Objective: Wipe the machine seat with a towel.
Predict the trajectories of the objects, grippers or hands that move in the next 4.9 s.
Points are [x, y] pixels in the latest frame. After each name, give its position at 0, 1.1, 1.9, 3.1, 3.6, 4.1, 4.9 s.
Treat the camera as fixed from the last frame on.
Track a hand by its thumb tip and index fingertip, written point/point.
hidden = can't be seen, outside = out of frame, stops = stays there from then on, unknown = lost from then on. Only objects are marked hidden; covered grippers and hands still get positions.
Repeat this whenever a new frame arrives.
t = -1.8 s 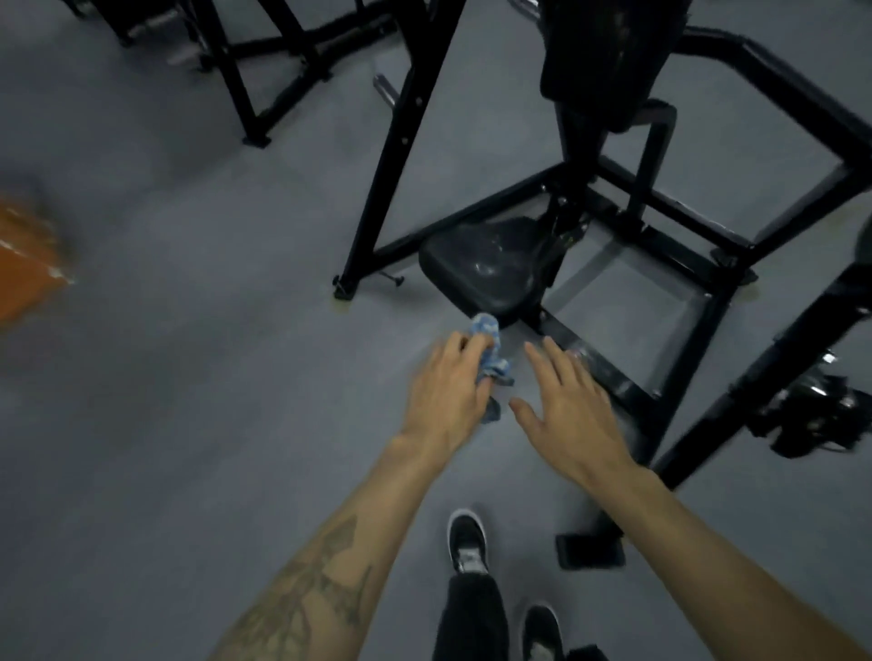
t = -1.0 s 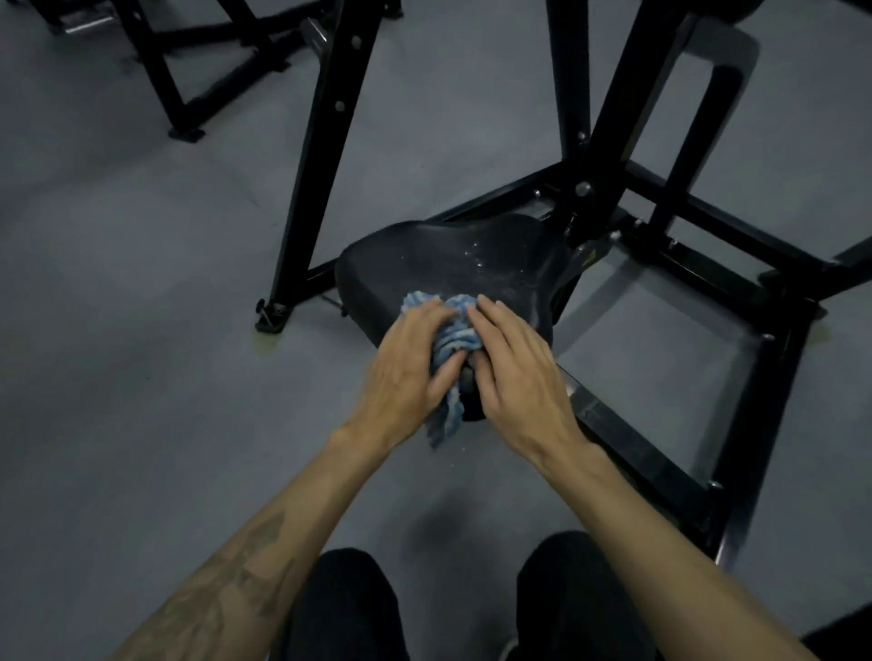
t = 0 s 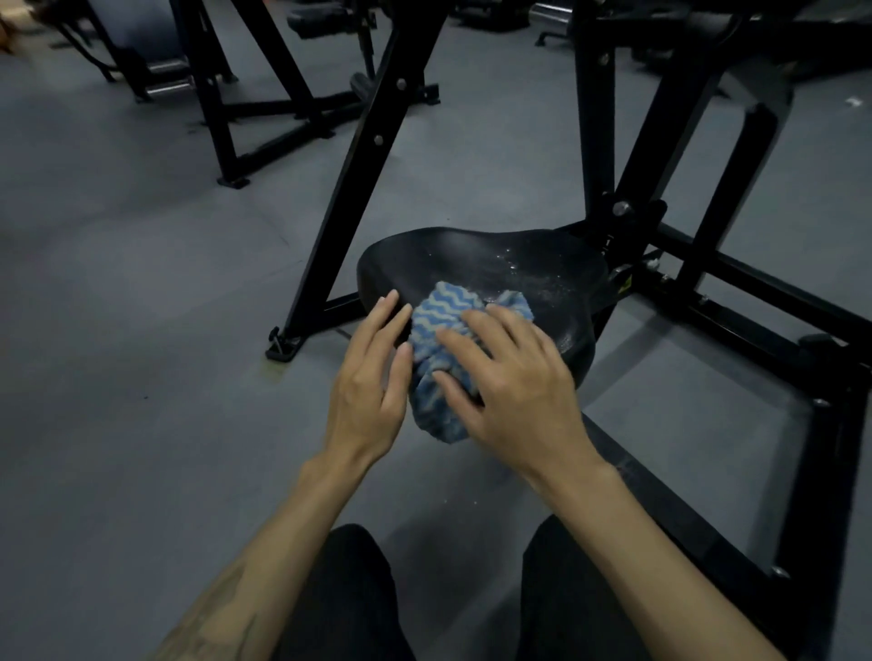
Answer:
blue and white patterned towel: [452, 343] [470, 346] [493, 335] [497, 349] [500, 354] [460, 375] [523, 383]
left hand: [405, 343]/[405, 305] [408, 331]/[417, 314] [422, 350]/[419, 309] [429, 356]/[420, 312] [428, 357]/[421, 312] [406, 353]/[418, 312] [419, 349]/[420, 313]
right hand: [447, 366]/[454, 332] [475, 338]/[476, 319] [491, 343]/[494, 321] [496, 351]/[501, 326] [493, 366]/[500, 342] [458, 401]/[444, 385] [524, 381]/[542, 347]

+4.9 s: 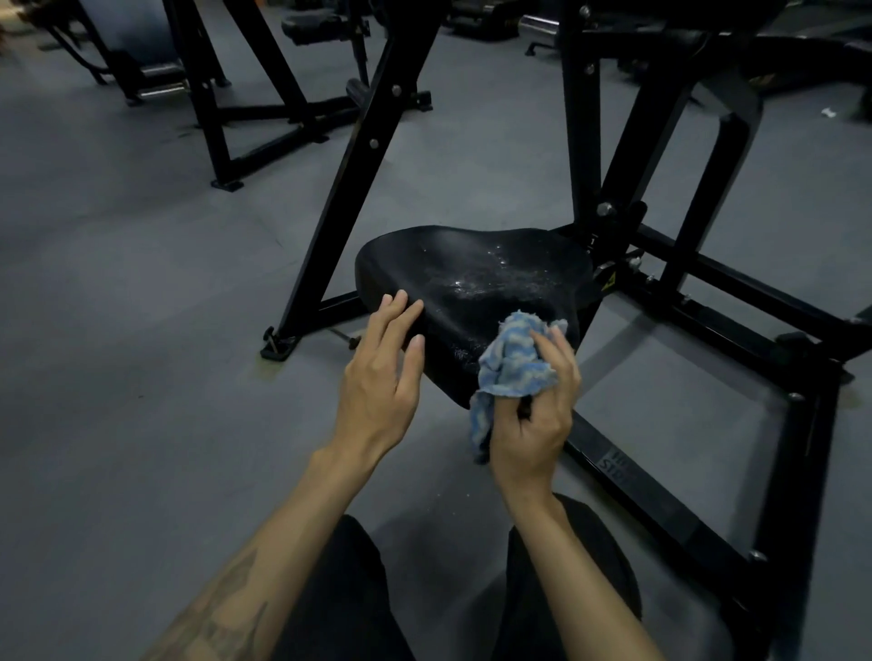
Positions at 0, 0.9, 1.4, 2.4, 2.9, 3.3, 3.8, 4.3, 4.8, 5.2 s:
blue and white patterned towel: [512, 365] [491, 361] [508, 354] [488, 369] [504, 343] [523, 336] [537, 323] [531, 320] [521, 325] [520, 325]
left hand: [415, 336]/[416, 303] [418, 336]/[417, 304] [428, 341]/[420, 303] [441, 350]/[449, 332] [458, 365]/[465, 332] [461, 365]/[468, 336] [463, 360]/[471, 336] [480, 348]/[486, 336] stops
right hand: [513, 363]/[530, 331] [489, 364]/[490, 346] [526, 342]/[520, 331] [497, 365]/[484, 339] [512, 345]/[508, 323] [529, 347]/[521, 324] [543, 328]/[538, 309] [533, 333]/[527, 312] [533, 340]/[522, 321] [522, 353]/[512, 324]

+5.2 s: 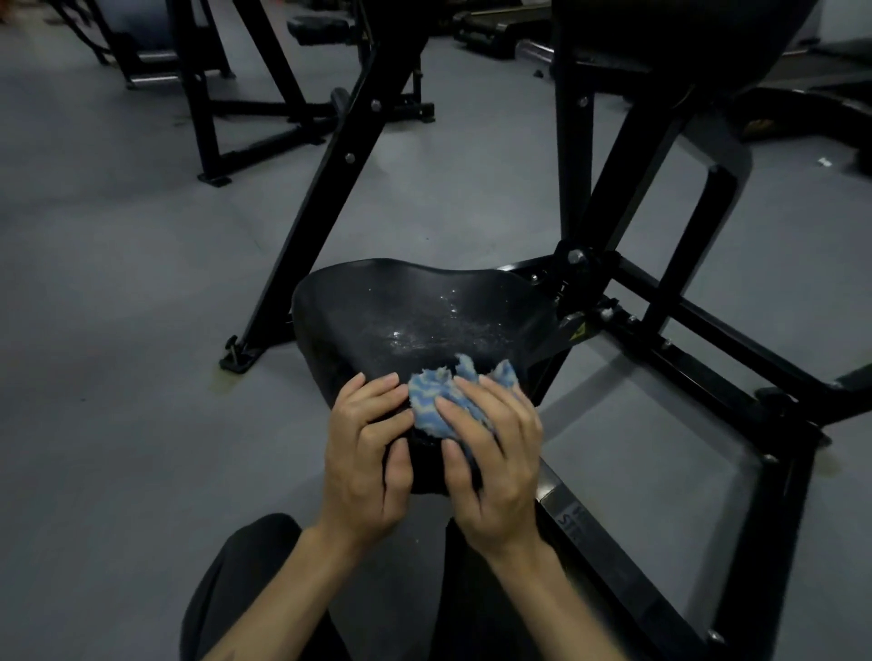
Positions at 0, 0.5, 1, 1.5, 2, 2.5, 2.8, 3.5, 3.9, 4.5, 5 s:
blue and white patterned towel: [452, 397] [481, 376] [473, 368] [466, 363] [470, 359] [483, 361] [490, 331] [499, 339] [499, 328] [509, 307] [512, 295]
left hand: [400, 425]/[411, 401] [399, 430]/[412, 411] [399, 429]/[410, 410] [429, 417]/[437, 406] [431, 415]/[436, 413] [431, 412]/[437, 414] [428, 416]/[436, 413] [437, 428]/[441, 413] [436, 426]/[447, 412] stops
right hand: [451, 430]/[444, 394] [492, 382]/[481, 361] [477, 380]/[464, 355] [473, 378]/[458, 352] [487, 375]/[469, 349] [502, 380]/[478, 356] [500, 339]/[481, 321] [506, 352]/[491, 331] [509, 346]/[497, 324] [516, 320]/[503, 300] [520, 298]/[506, 283]

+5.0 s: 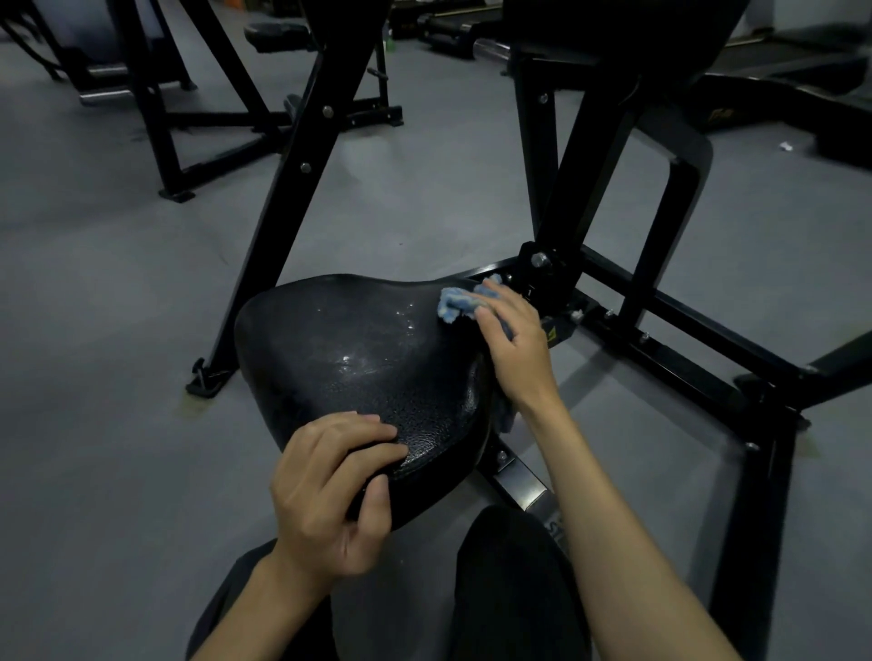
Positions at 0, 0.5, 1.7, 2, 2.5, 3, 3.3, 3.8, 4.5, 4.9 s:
blue and white patterned towel: [473, 305] [439, 285] [457, 276] [438, 277] [424, 280] [416, 294] [415, 298] [410, 299] [441, 303] [440, 306]
right hand: [482, 308]/[467, 293] [446, 280]/[438, 272] [465, 276]/[464, 282] [449, 272]/[442, 278] [434, 284]/[426, 267] [409, 304]/[400, 280] [423, 303]/[408, 281] [406, 305]/[428, 265] [407, 309]/[397, 293] [408, 320]/[400, 301]

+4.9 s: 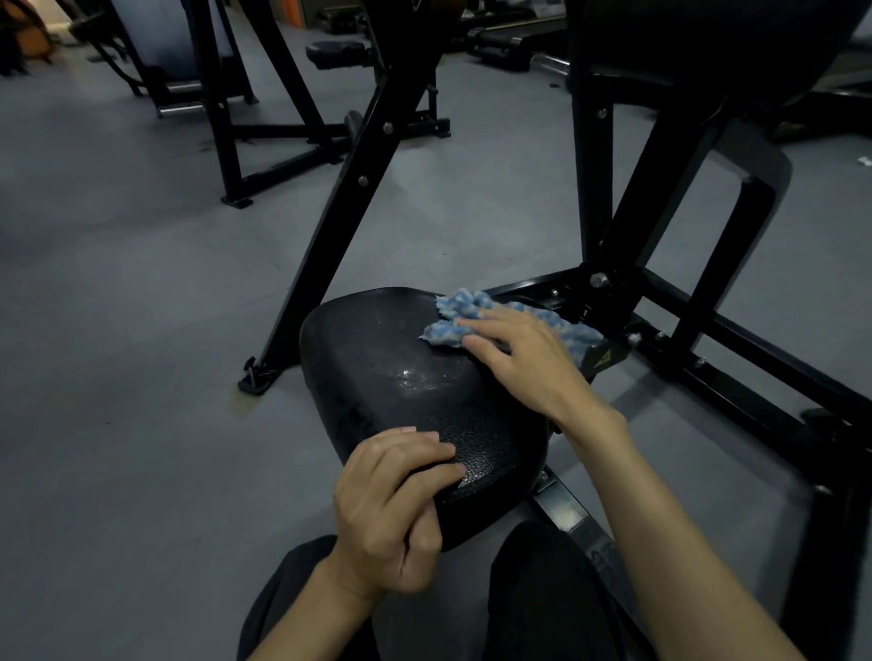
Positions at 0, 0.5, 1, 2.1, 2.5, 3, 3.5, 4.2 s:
blue and white patterned towel: [497, 324] [468, 344] [458, 349] [445, 369] [436, 372] [405, 378] [389, 385] [413, 397]
left hand: [426, 485]/[457, 458] [441, 482]/[461, 456] [448, 472]/[462, 454] [445, 476]/[456, 444] [449, 479]/[452, 452] [449, 476]/[452, 457] [449, 481]/[449, 458] [441, 443]/[436, 405]
right hand: [465, 336]/[457, 317] [446, 363]/[432, 343] [438, 364]/[421, 342] [430, 397]/[412, 362] [423, 397]/[403, 364] [398, 397]/[373, 368] [392, 400]/[371, 359] [463, 327]/[447, 326]

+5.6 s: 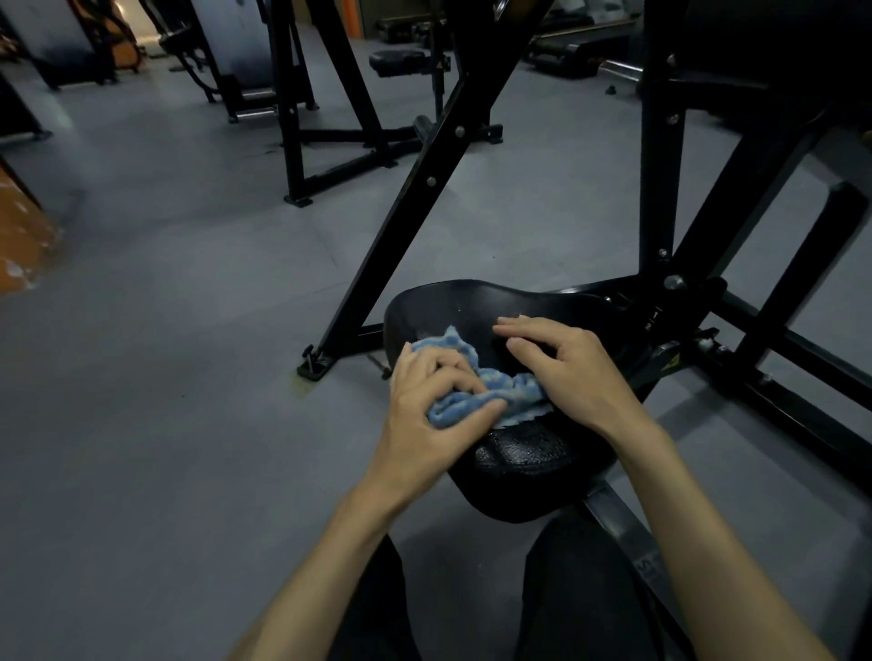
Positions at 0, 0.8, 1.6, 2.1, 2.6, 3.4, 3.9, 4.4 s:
blue and white patterned towel: [470, 384] [451, 350] [436, 317] [445, 336] [437, 315] [435, 332] [437, 331] [426, 322]
left hand: [502, 399]/[483, 399] [442, 347]/[454, 339] [430, 321]/[434, 317] [433, 341]/[450, 332] [424, 320]/[436, 316] [418, 346]/[441, 329] [420, 342]/[443, 324] [412, 332]/[436, 321]
right hand: [511, 340]/[493, 327] [507, 346]/[490, 332] [508, 348]/[491, 333] [507, 349]/[491, 331] [487, 349]/[487, 326] [403, 357]/[487, 322] [395, 375]/[481, 317] [390, 367]/[488, 326]

